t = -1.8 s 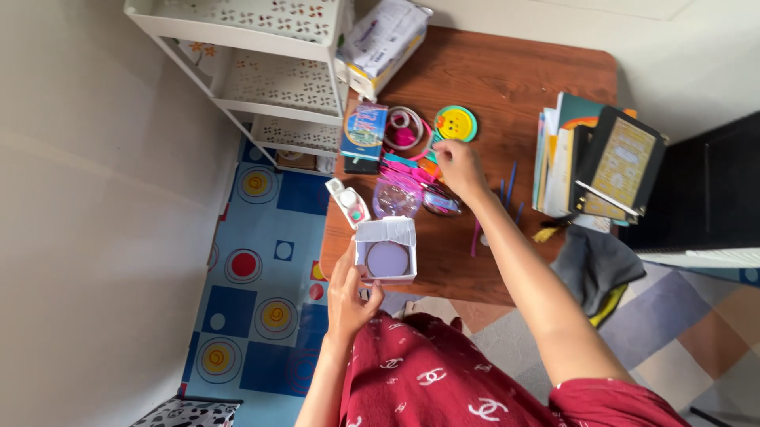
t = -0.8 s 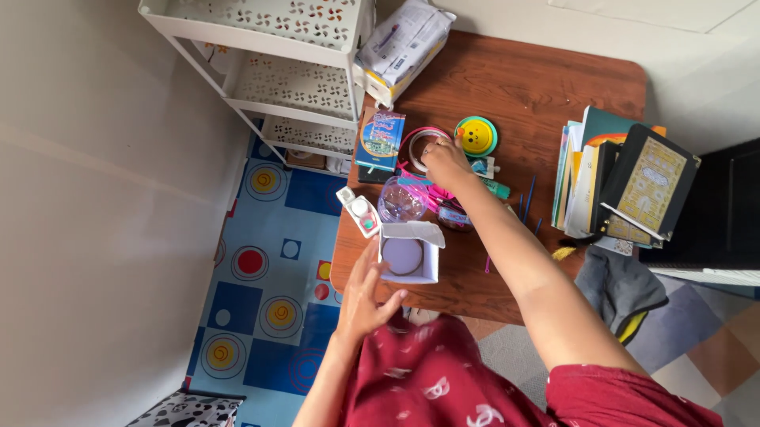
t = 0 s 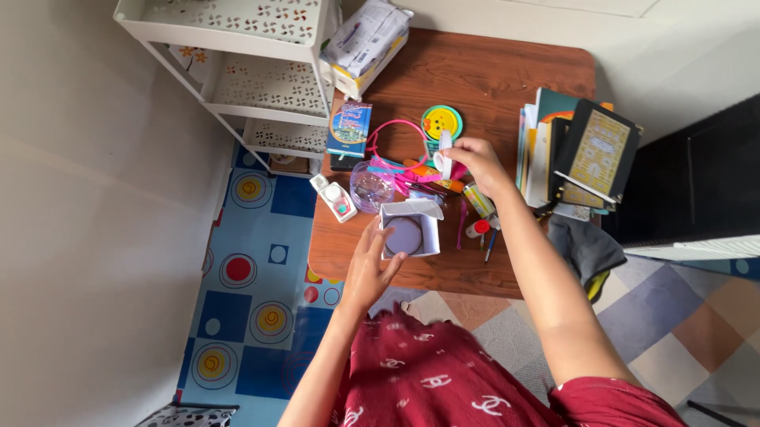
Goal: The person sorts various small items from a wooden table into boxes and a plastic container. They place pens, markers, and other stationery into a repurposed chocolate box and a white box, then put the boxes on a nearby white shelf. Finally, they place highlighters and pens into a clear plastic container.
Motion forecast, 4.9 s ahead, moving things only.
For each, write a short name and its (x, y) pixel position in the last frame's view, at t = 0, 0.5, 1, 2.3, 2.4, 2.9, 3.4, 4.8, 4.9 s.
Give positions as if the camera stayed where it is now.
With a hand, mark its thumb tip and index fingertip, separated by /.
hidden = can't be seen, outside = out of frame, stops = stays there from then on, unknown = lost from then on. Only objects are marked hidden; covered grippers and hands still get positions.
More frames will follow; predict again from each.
small white cardboard box: (410, 230) (430, 235) (432, 234) (425, 228) (425, 225) (424, 231) (426, 229) (374, 248) (377, 247)
white tape rolls: (444, 155) (483, 193) (472, 212) (423, 228) (422, 228) (427, 246) hidden (379, 262) (381, 261)
left hand: (405, 252)/(394, 228) (426, 267)/(417, 206) (435, 264)/(409, 202) (438, 263)/(411, 202) (439, 263)/(410, 202) (439, 269)/(407, 207) (445, 292)/(406, 214) (386, 291)/(348, 231) (387, 290)/(350, 230)
right hand: (440, 150)/(447, 153) (493, 173)/(496, 180) (480, 203)/(475, 206) (432, 234)/(429, 205) (421, 241)/(413, 217) (409, 218)/(414, 223) (410, 249)/(413, 247) (455, 197)/(450, 187) (481, 197)/(474, 186)

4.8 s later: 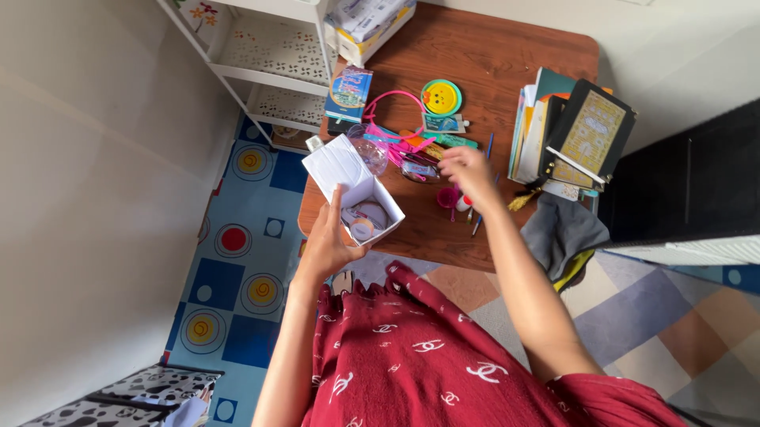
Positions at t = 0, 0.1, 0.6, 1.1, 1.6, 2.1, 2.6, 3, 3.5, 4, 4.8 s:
small white cardboard box: (362, 204) (366, 204) (378, 209) (378, 211) (374, 204) (376, 204) (377, 205) (381, 206) (381, 200) stops
white tape rolls: (366, 219) (368, 219) (378, 223) (379, 224) (377, 219) stops
white glue bottle with red cap: (464, 202) (464, 202) (466, 198) (448, 186) (431, 200) (424, 203) stops
small pink cup: (448, 197) (448, 197) (448, 197) (448, 197) (448, 197) (444, 187) (428, 181) (391, 225) (383, 208) stops
dark brown band: (418, 170) (418, 170) (418, 170) (418, 170) (418, 170) (418, 170) (418, 170) (418, 170) (418, 170) (416, 160) (428, 182)
small lilac tube: (418, 170) (418, 170) (418, 170) (418, 170) (418, 170) (418, 170) (418, 170) (418, 170) (418, 170) (411, 165) (428, 186)
left hand: (371, 247)/(337, 185) (372, 246)/(340, 184) (381, 251)/(351, 188) (384, 250)/(356, 189) (382, 251)/(369, 217) (382, 249)/(367, 233) (386, 249)/(364, 201) stops
right hand: (447, 163)/(443, 153) (472, 165)/(466, 154) (464, 197)/(461, 185) (443, 185)/(445, 162) (430, 204)/(423, 185) (443, 203)/(432, 193) (432, 178)/(427, 168) (444, 170)/(436, 164) (440, 163)/(436, 154) (423, 176)/(426, 167) (434, 193)/(428, 161)

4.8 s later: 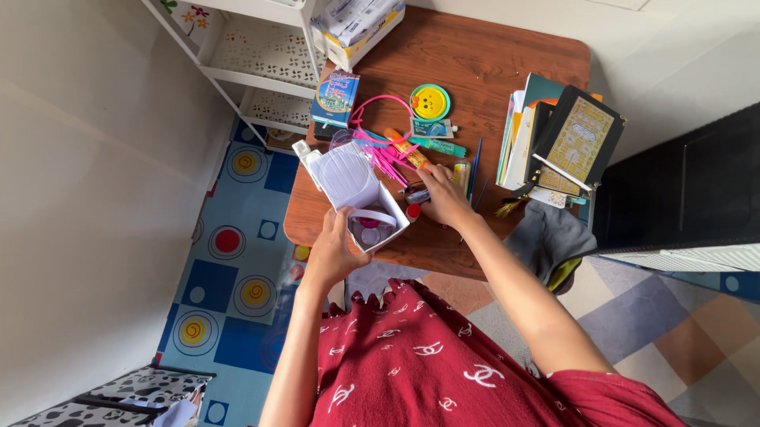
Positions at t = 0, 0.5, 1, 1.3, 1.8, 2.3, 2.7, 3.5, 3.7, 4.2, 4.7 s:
small white cardboard box: (367, 211) (367, 214) (365, 211) (354, 204) (350, 199) (364, 217) (351, 215) stops
pink ribbon strap: (378, 149) (378, 149) (378, 149) (378, 149) (378, 149) (383, 160) (417, 153) (428, 217) (388, 224) (355, 231) (373, 202)
dark brown band: (416, 192) (423, 191) (407, 192) (359, 234) (350, 231) (364, 233) (364, 233) hidden hidden hidden hidden
left hand: (374, 257)/(355, 212) (375, 258)/(354, 213) (372, 254)/(351, 208) (371, 256)/(350, 209) (368, 256)/(348, 205) (376, 269)/(348, 205) (341, 244)/(323, 207) (410, 233)/(417, 213) (364, 205)/(393, 216) (351, 237)/(357, 236) (347, 241)/(353, 224)
right hand: (425, 202)/(419, 170) (431, 191)/(433, 185) (417, 189)/(402, 175) (371, 220)/(367, 223) (359, 216)/(348, 217) (398, 165)/(398, 145) (435, 145)/(437, 130) (460, 205)/(486, 196) (401, 229)/(395, 219) (353, 230)/(361, 205) (384, 199)/(383, 188)

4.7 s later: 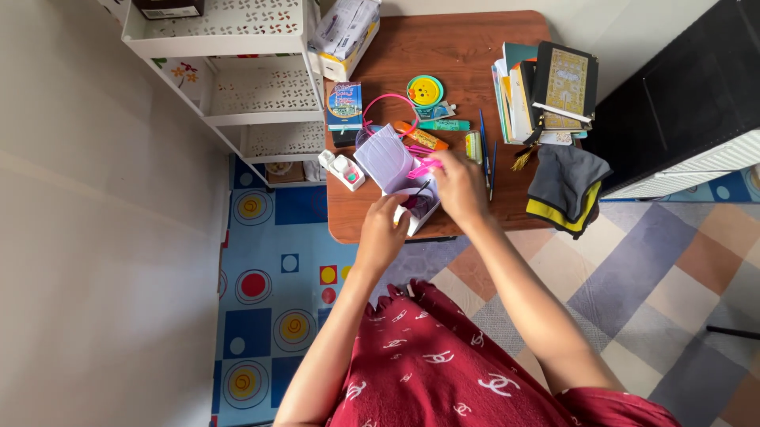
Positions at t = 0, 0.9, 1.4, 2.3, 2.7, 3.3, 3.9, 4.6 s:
small white cardboard box: (404, 192) (393, 172) (398, 182) (399, 188) stops
pink plastic headband: (391, 97) (391, 97) (382, 92) (428, 85) (470, 148) (479, 257) (499, 322) (429, 276)
pink ribbon strap: (423, 170) (410, 172) (402, 185) stops
left hand: (408, 212)/(408, 197) (417, 194)/(412, 174) (409, 195)/(402, 178) (419, 182)/(415, 170) (458, 199)/(446, 154) (466, 282)/(451, 289) (504, 387)/(513, 355) (410, 287)/(419, 304)
right hand: (429, 168)/(426, 158) (414, 171)/(415, 172) (414, 136)/(405, 133) (447, 100)/(439, 82) (506, 141)/(490, 128) (497, 251)/(495, 239) (525, 321)/(523, 316) (442, 293)/(461, 262)

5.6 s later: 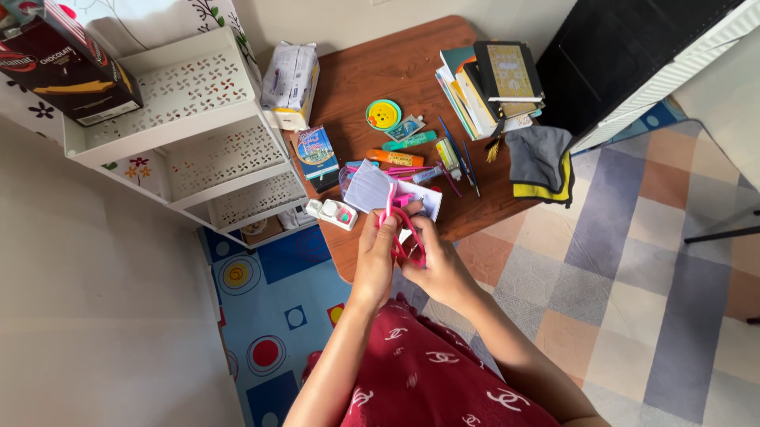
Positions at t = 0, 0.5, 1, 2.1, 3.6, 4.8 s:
small white cardboard box: (398, 202) (398, 202) (398, 202) (387, 197) stops
pink plastic headband: (403, 231) (394, 231) (402, 218) (408, 188) (407, 200) (407, 198)
left hand: (397, 213)/(408, 223) (398, 207)/(405, 224) (374, 206)/(385, 201) (416, 212)/(412, 199) (413, 211)/(397, 191) (429, 216)/(417, 227)
right hand: (407, 261)/(408, 224) (408, 255)/(410, 248) (417, 234)/(409, 208) (426, 178)/(436, 189) (408, 196)/(406, 199) (413, 200)/(419, 192)

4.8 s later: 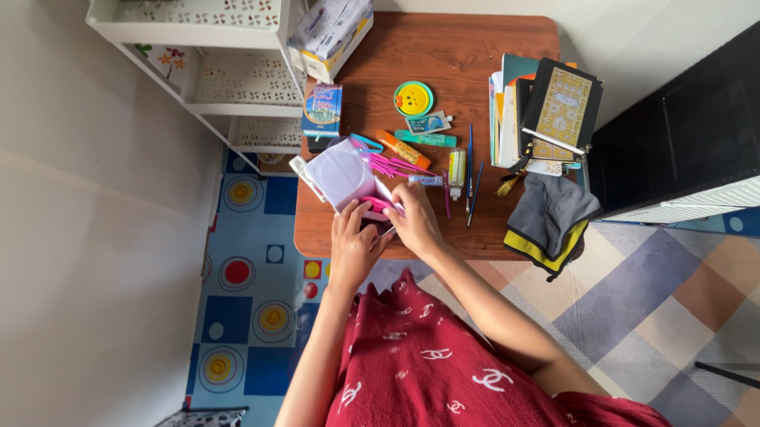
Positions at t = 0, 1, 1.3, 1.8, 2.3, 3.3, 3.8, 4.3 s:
white glue bottle with red cap: hidden (424, 187) (424, 187) (424, 187) (425, 187) (426, 188) (427, 173) (365, 212)
pink plastic headband: (378, 206) (382, 191) stops
teal and silver spout sachet: (427, 122) (430, 125) (428, 129) (425, 125) (378, 184) hidden hidden hidden
left hand: (390, 235)/(374, 240) (394, 221)/(380, 222) (395, 219)/(382, 218) (365, 199)/(368, 179) (362, 195)/(364, 178) (370, 184)/(372, 183) (344, 195)/(351, 190) (359, 229)/(353, 200)
right hand: (387, 210)/(395, 204) (410, 152)/(408, 137) (414, 161)/(416, 143) (447, 132)/(445, 107) (403, 185)/(397, 168) (422, 206)/(414, 192) (420, 188)/(429, 148) (368, 220)/(352, 197)

